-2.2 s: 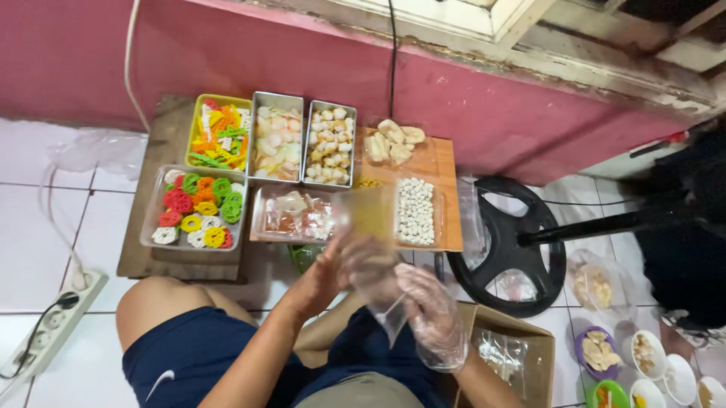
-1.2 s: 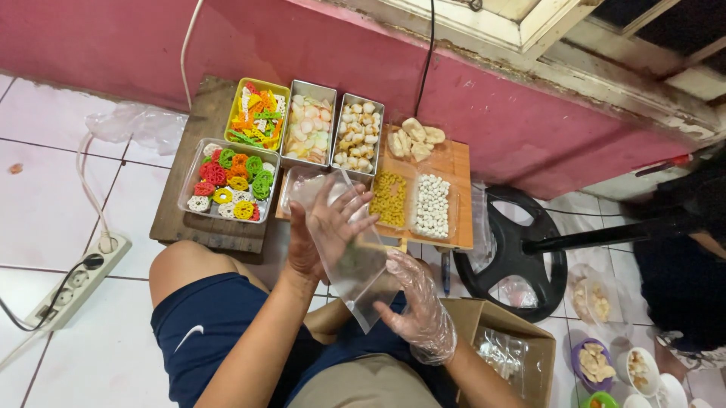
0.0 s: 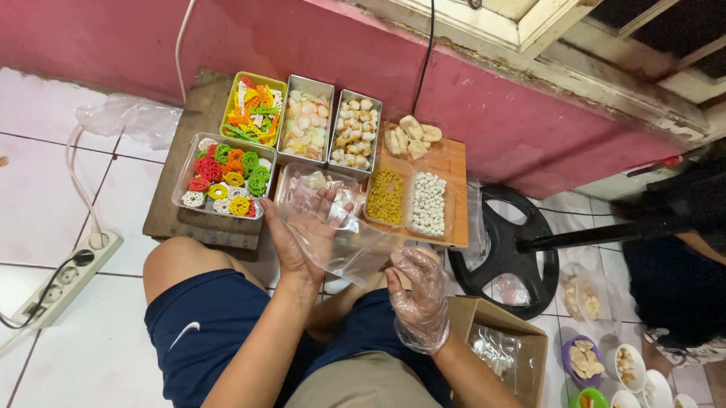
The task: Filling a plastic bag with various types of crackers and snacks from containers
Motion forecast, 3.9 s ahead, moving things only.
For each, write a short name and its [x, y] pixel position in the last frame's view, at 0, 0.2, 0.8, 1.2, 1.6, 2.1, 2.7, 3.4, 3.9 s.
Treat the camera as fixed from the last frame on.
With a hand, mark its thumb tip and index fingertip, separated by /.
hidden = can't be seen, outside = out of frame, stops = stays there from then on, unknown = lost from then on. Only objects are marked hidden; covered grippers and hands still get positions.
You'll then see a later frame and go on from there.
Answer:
clear plastic zip bag: [338, 239] [338, 240] [339, 240] [341, 237] [339, 238] [368, 228] [369, 264] [368, 265] [356, 264]
left hand: [258, 202]/[303, 184] [254, 202]/[302, 182] [254, 203]/[303, 188] [260, 203]/[306, 184] [258, 213]/[292, 181] [296, 240]/[229, 179] [406, 323]/[405, 230] [404, 324]/[397, 224] [402, 320]/[396, 225]
right hand: [389, 269]/[395, 257] [387, 269]/[392, 263] [394, 262]/[399, 255] [397, 258]/[405, 251] [414, 241]/[403, 241] [427, 235]/[432, 246] [391, 256]/[394, 260] [397, 250]/[396, 251] [398, 251]/[397, 254]

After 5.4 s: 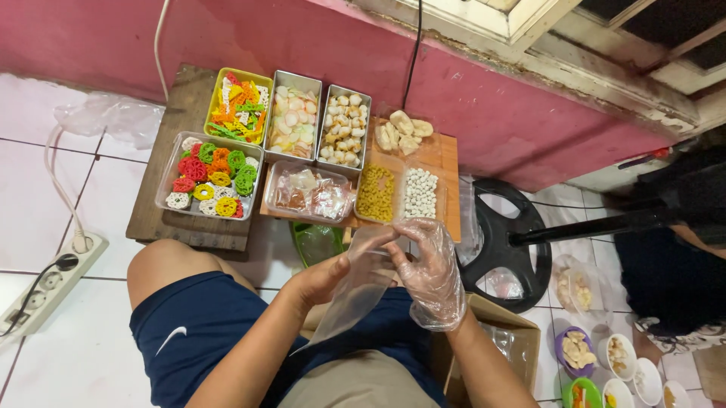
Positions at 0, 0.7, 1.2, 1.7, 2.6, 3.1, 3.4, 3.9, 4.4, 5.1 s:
clear plastic zip bag: [354, 283] [354, 288] [336, 299] [352, 312] [351, 303] [352, 330] [350, 350] [350, 364] [343, 342] [289, 306]
left hand: [338, 261]/[398, 235] [354, 272]/[396, 238] [371, 295]/[390, 243] [387, 341]/[403, 258] [378, 334]/[382, 245] [378, 346]/[377, 271] [366, 374]/[358, 280] [366, 388]/[351, 309] [369, 356]/[341, 296] [225, 286]/[253, 208]
right hand: [390, 245]/[397, 228] [389, 246]/[397, 247] [381, 272]/[379, 270] [384, 325]/[374, 305] [371, 329]/[358, 302] [356, 352]/[350, 335] [341, 392]/[344, 366] [338, 400]/[346, 387] [355, 376]/[350, 365] [349, 319]/[354, 280]

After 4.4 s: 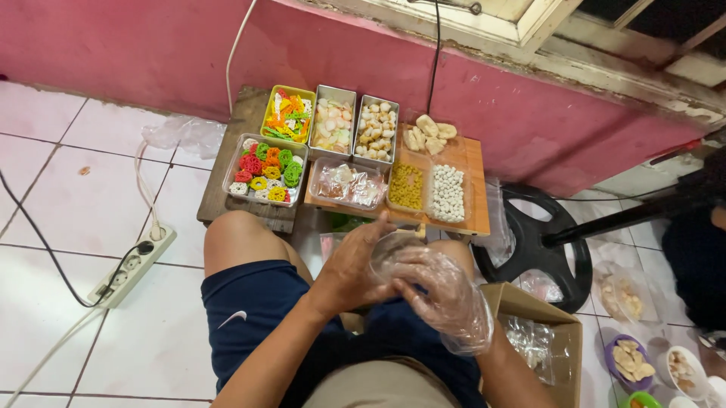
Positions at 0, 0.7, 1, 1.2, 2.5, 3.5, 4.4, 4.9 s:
clear plastic zip bag: [383, 258] [338, 235] [347, 243] [339, 241] [316, 218] [243, 81] [231, 46] [244, 59]
left hand: [406, 284]/[382, 217] [295, 193]/[310, 156] [331, 210]/[307, 172] [318, 220]/[306, 176] [325, 232]/[272, 151] [227, 72]/[208, 6] [265, 77]/[197, 2] [279, 88]/[217, 17]
right hand: [394, 282]/[390, 272] [387, 251]/[390, 226] [335, 316]/[370, 215] [345, 306]/[382, 223] [380, 252]/[384, 252] [332, 141]/[326, 138] [279, 154]/[267, 139] [272, 154]/[267, 145]

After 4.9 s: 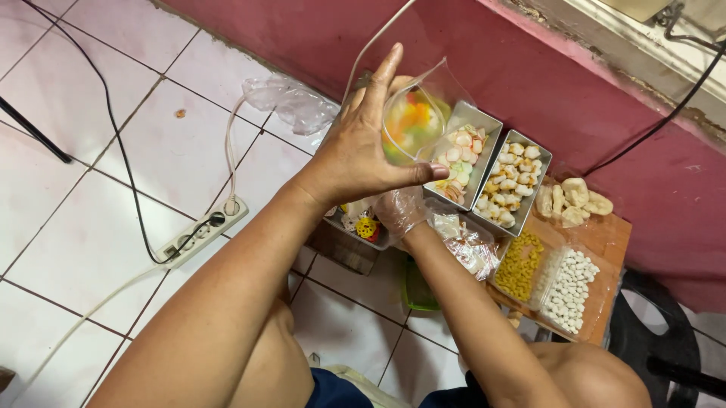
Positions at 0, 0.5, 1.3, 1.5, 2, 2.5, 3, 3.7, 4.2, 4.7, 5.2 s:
clear plastic zip bag: [411, 122] [398, 126] [402, 131] [405, 121] [419, 120] [413, 120] [398, 119] [396, 121] [389, 122] [392, 127] [410, 146]
handful of orange, yellow and green lattice crackers: hidden hidden hidden hidden hidden hidden hidden hidden hidden [435, 105] [494, 95]
left hand: [443, 177]/[396, 48] [424, 177]/[382, 55] [427, 176]/[383, 60] [438, 163]/[389, 50] [448, 158]/[407, 54] [443, 157]/[400, 54] [430, 147]/[387, 61] [433, 147]/[387, 62] [426, 149]/[383, 67] [423, 157]/[380, 74] [430, 189]/[406, 82]
right hand: [378, 189]/[376, 176] [385, 177]/[387, 178] [472, 80]/[465, 67] [434, 139]/[427, 120] [391, 115]/[383, 96] [387, 99]/[376, 92] [394, 87]/[377, 92] [394, 134]/[384, 123] [406, 111]/[390, 109] [438, 118]/[438, 100] [502, 106]/[490, 71]

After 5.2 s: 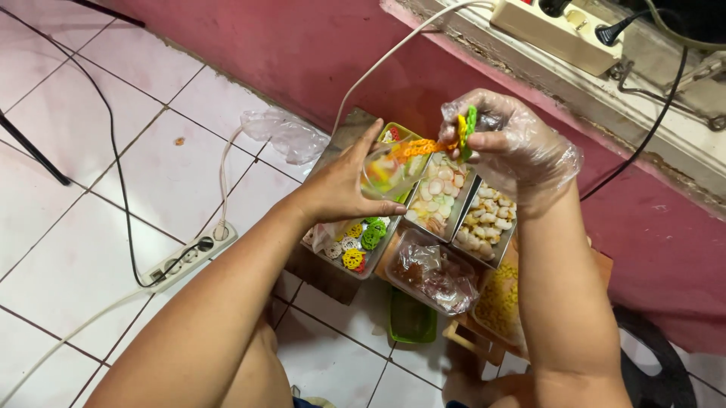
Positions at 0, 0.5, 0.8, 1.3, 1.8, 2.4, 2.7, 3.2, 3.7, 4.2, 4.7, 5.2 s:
clear plastic zip bag: [383, 179] [388, 181] [388, 181] [388, 177] [390, 180] [391, 183] [393, 185] [398, 192] [408, 195] stops
handful of orange, yellow and green lattice crackers: [456, 136] [427, 152] [421, 148] [396, 169] hidden hidden hidden hidden hidden hidden hidden hidden
handful of pale round crackers: hidden hidden hidden hidden hidden hidden [451, 180] [479, 154] [446, 166] [437, 173] [433, 180] [430, 180]
right hand: [463, 146]/[453, 115] [431, 165]/[416, 139] [418, 169]/[412, 144] [430, 140]/[417, 123] [443, 202]/[440, 170] [437, 187]/[437, 179] [450, 191]/[437, 181] [472, 172]/[476, 154] [436, 186]/[430, 167] [434, 186]/[425, 173] [428, 193]/[420, 182] [425, 192]/[414, 182]

